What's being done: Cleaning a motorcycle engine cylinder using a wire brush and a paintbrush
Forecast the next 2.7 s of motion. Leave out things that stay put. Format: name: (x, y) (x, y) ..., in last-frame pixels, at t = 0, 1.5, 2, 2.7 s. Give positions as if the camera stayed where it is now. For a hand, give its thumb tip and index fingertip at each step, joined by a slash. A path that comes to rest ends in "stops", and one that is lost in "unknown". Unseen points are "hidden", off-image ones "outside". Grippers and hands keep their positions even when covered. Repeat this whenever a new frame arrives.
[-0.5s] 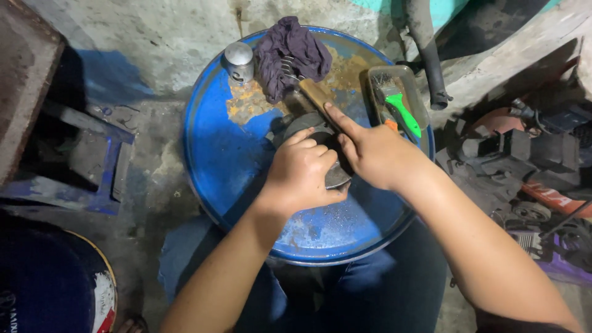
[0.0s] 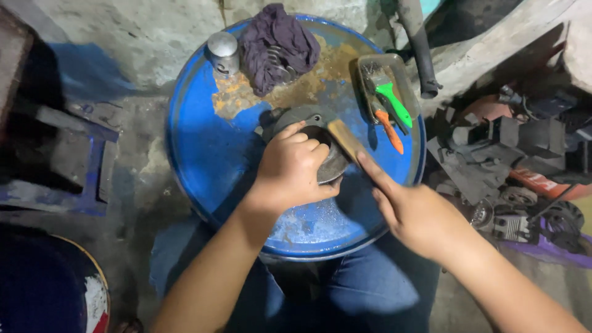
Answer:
wooden-handled wire brush: (353, 148) (348, 131) (325, 113) (357, 155)
right hand: (378, 198)/(359, 159) (368, 181)/(355, 136) (341, 155)/(325, 123) (378, 206)/(361, 167)

